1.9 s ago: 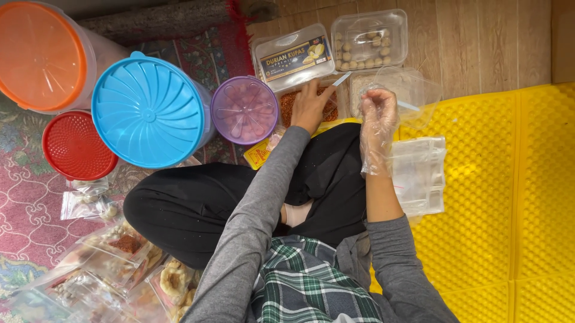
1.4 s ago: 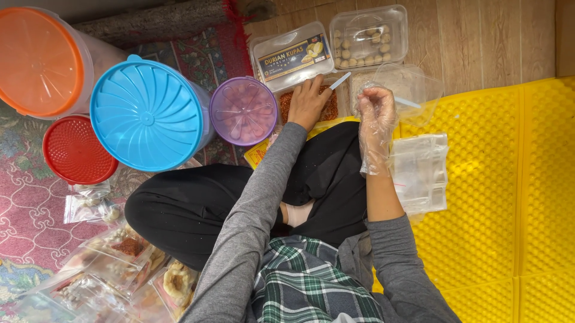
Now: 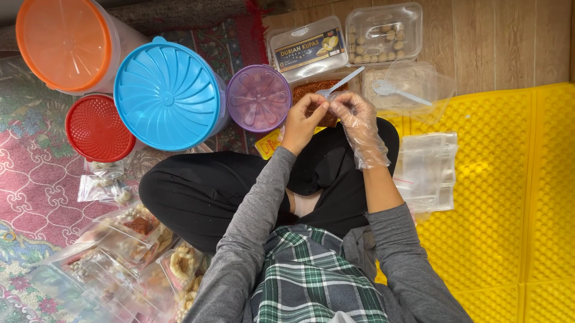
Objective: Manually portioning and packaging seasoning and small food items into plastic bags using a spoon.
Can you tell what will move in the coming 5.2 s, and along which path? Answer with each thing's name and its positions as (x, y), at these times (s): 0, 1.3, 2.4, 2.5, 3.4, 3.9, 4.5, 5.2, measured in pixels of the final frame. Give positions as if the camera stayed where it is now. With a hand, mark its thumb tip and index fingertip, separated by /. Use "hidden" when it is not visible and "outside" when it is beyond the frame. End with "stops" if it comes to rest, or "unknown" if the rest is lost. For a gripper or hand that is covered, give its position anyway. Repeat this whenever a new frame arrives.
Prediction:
small zip bag of red chili flakes: (318, 109) (312, 101) (270, 91) (270, 90) (269, 96) stops
small zip bag for beige seasoning: hidden hidden hidden hidden (291, 135) (255, 178) (254, 233) (262, 217)
yellow pack of small zip bags: (270, 144) (270, 144) (270, 144) (270, 144) (273, 144) (271, 149) (269, 157) (269, 157)
left hand: (328, 104)/(327, 102) (307, 95)/(308, 104) (263, 100)/(259, 92) (274, 103)/(269, 107) (291, 141)/(287, 140) (254, 188)/(236, 174) (256, 227)/(256, 221) (273, 225)/(269, 222)
right hand: (331, 102)/(334, 103) (340, 98)/(343, 100) (346, 95)/(339, 89) (346, 96)/(340, 90) (342, 100)/(335, 96) (265, 191)/(263, 178) (251, 235)/(254, 233) (261, 229)/(266, 231)

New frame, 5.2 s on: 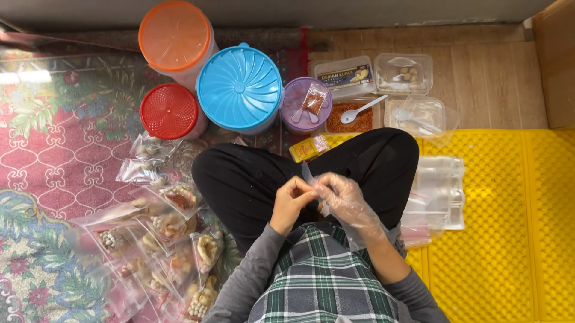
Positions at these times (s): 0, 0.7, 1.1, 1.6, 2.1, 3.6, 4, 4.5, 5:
small zip bag for beige seasoning: (311, 179) (315, 172) (325, 163) (331, 157) (323, 164) (334, 161) (326, 167) (313, 152) (315, 146)
clear rectangular plastic lid: (426, 121) (426, 121) (426, 121) (426, 121) (426, 121) (426, 121) (426, 121) (428, 117) (445, 107)
left hand: (318, 191)/(313, 189) (319, 176)/(315, 177) (329, 166)/(324, 166) (329, 158)/(329, 159) (328, 168)/(325, 169) (338, 170)/(338, 157) (330, 174)/(328, 155) (319, 157)/(312, 140) (324, 148)/(317, 133)
right hand: (312, 186)/(314, 189) (312, 189)/(318, 180) (328, 163)/(325, 168) (337, 154)/(334, 162) (325, 158)/(327, 168) (326, 164)/(331, 162) (329, 167)/(331, 161) (450, 131)/(468, 129) (455, 130)/(460, 126)

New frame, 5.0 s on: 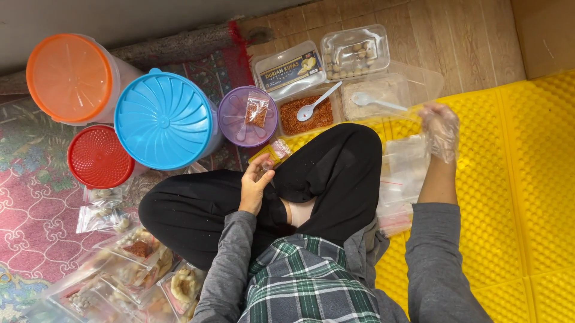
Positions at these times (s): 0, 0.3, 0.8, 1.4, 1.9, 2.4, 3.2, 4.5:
small zip bag for beige seasoning: (265, 169) (265, 168) (268, 166) (267, 169) (285, 162) (303, 164) (289, 189) (282, 167)
clear rectangular plastic lid: (404, 88) (314, 107) (312, 110) (312, 110) hidden hidden hidden hidden
second clear rectangular plastic lid: (376, 95) (376, 95) (376, 95) (408, 88) (318, 109) (313, 111) stops
left hand: (275, 170)/(266, 152) (275, 169)/(266, 152) (275, 169)/(268, 152) (280, 171)/(269, 151) (301, 171)/(287, 147) (312, 171)/(306, 154) (299, 193)/(293, 173) (271, 166)/(274, 151)
right hand: (419, 111)/(425, 105) (350, 100)/(349, 93) (414, 96)/(418, 90) (432, 105)/(433, 102) (354, 107)/(353, 102) (309, 169)/(308, 170) (289, 197)/(287, 191) (403, 109)/(416, 97)

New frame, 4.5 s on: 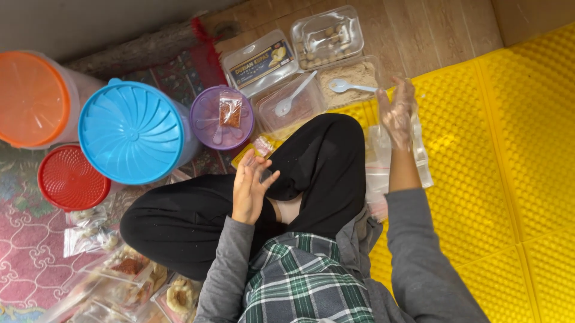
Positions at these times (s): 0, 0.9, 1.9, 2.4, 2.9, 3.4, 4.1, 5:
small zip bag for beige seasoning: (261, 166) (299, 98) (308, 95) (320, 91) (333, 89) (335, 86) (329, 87) (318, 89)
pale blue plastic spoon: (354, 87) (370, 67) (376, 76) (386, 77) (379, 72) (370, 66) (373, 63) (373, 81)
left hand: (248, 167)/(252, 150) (304, 99)/(298, 83) (320, 98)/(310, 76) (331, 99)/(322, 75) (343, 95)/(336, 71) (346, 90)/(339, 66) (342, 88)/(332, 75) (325, 93)/(322, 78)
right hand: (379, 91)/(391, 78) (368, 77)/(372, 76) (392, 77)/(381, 76) (405, 79)/(395, 78) (398, 69)/(386, 72) (374, 68)/(366, 72) (383, 74)/(374, 78) (396, 77)/(384, 76)

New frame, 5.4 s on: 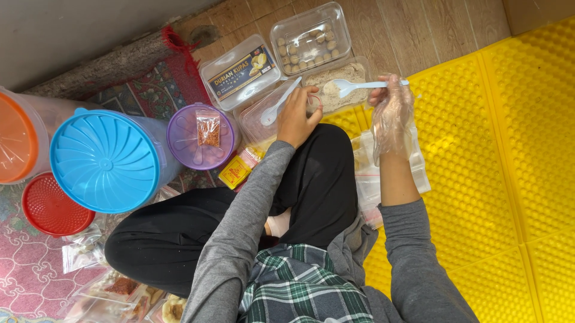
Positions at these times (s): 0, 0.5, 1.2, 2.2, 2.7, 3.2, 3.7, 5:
small zip bag for beige seasoning: (313, 104) (318, 104) (315, 103) (309, 99) (321, 104) (319, 107) (307, 137) (218, 248)
pale blue plastic spoon: (367, 85) (353, 90) (335, 104) (352, 93) stops
left hand: (320, 110)/(317, 91) (325, 112)/(318, 91) (324, 110)/(318, 85) (325, 101)/(313, 94) (331, 105)/(325, 100) (327, 109)/(321, 101) (307, 143)/(308, 132) (194, 255)/(198, 248)
right hand: (396, 76)/(381, 77) (374, 77)/(364, 82) (338, 96)/(333, 101) (377, 116)/(399, 105) (326, 112)/(347, 97) (330, 111)/(338, 106) (320, 127)/(324, 133) (199, 263)/(207, 262)

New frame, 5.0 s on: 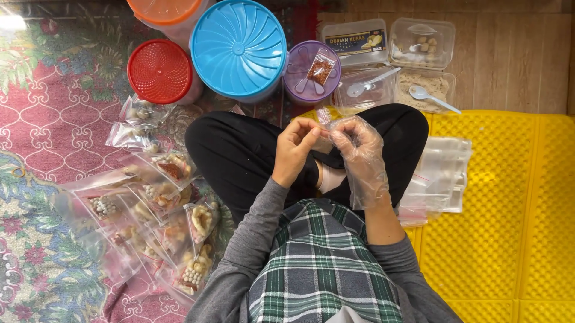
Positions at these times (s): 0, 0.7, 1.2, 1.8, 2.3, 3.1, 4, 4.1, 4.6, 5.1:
small zip bag for beige seasoning: (323, 141) (313, 139) (319, 66) (319, 56) stops
yellow pack of small zip bags: (316, 118) (316, 118) (316, 118) (315, 118) (313, 121) (317, 138) (315, 120) stops
left hand: (319, 126)/(322, 125) (307, 122)/(306, 122) (284, 105)/(288, 102) (298, 109)/(301, 108) (315, 127)/(310, 112) (318, 141)/(317, 122) (334, 144)/(328, 108) (337, 145)/(334, 137) (326, 120)/(324, 127) (330, 120)/(327, 124)
right hand: (330, 129)/(333, 134) (319, 125)/(324, 131) (334, 51)/(334, 54) (341, 48)/(347, 46) (414, 137)/(413, 132) (341, 128)/(342, 127) (346, 132)/(350, 131) (336, 138)/(339, 136) (405, 87)/(408, 81) (403, 87)/(400, 91)

